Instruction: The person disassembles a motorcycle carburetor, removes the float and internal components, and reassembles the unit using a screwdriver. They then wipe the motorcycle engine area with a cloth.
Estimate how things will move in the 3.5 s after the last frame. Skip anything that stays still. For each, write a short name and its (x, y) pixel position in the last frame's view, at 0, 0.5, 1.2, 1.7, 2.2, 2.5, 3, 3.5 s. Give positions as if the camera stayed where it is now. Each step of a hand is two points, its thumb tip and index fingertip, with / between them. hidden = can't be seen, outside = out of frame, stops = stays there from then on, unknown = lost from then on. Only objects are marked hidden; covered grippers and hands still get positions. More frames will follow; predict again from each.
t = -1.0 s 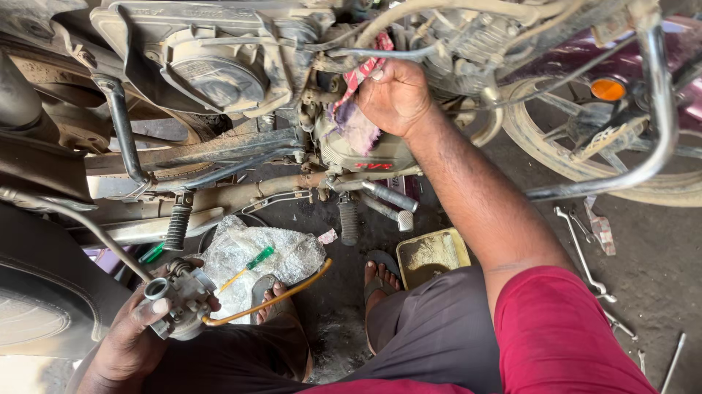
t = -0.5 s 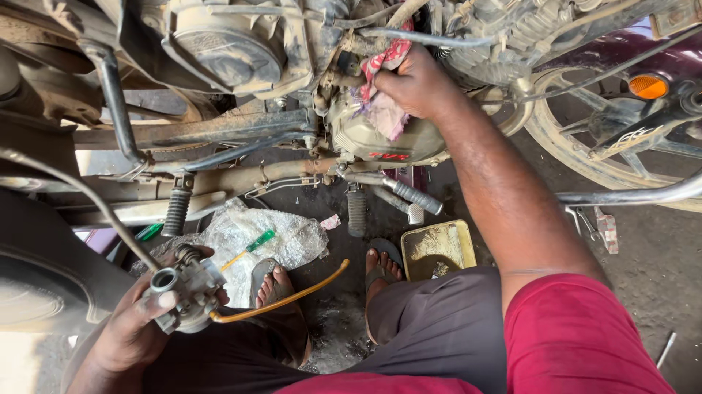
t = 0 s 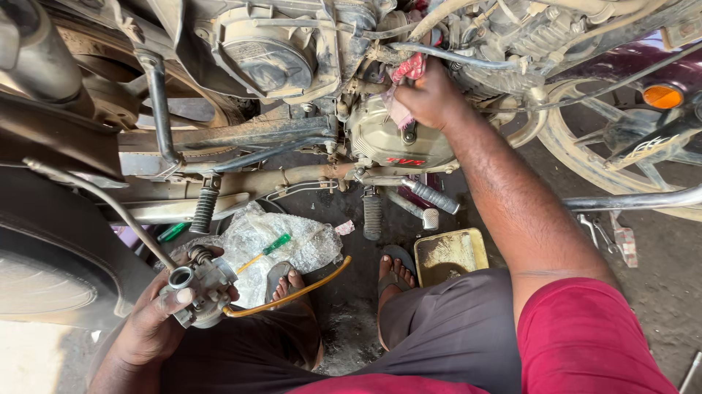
metal carburetor with hoses: (201, 291) (212, 291) (212, 291) (212, 293) (209, 296) (200, 299) (214, 303) (220, 309)
multicolored pink cloth rag: (404, 88) (405, 91) (406, 81) (404, 90) (399, 97) (416, 81) (461, 135) (496, 162)
left hand: (186, 295)/(218, 254) (198, 295)/(230, 263) (196, 296)/(222, 254) (198, 297)/(227, 262) (195, 300)/(220, 257) (184, 304)/(215, 260) (197, 310)/(229, 270) (202, 315)/(236, 274)
right hand: (396, 87)/(392, 77) (405, 74)/(406, 69) (439, 56)/(443, 22) (445, 53)/(447, 52) (438, 38)/(435, 45) (466, 35)/(460, 28) (552, 120)/(513, 96) (564, 181)/(545, 126)

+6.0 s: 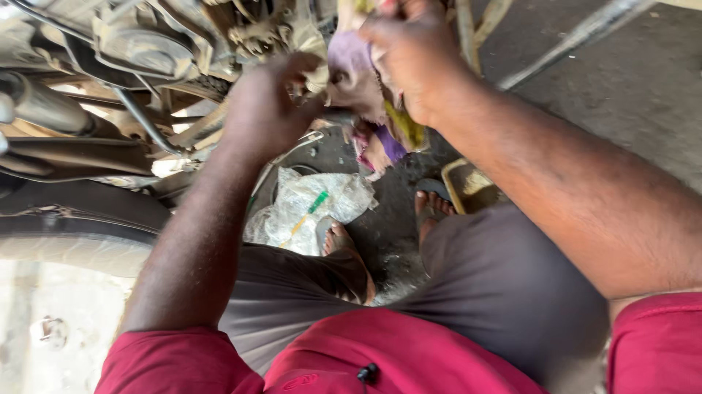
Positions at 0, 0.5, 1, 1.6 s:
multicolored pink cloth rag: (367, 93) (317, 66) (305, 53) (303, 39)
right hand: (362, 32)/(369, 12) (273, 10)/(276, 18) (282, 1)/(282, 13) outside

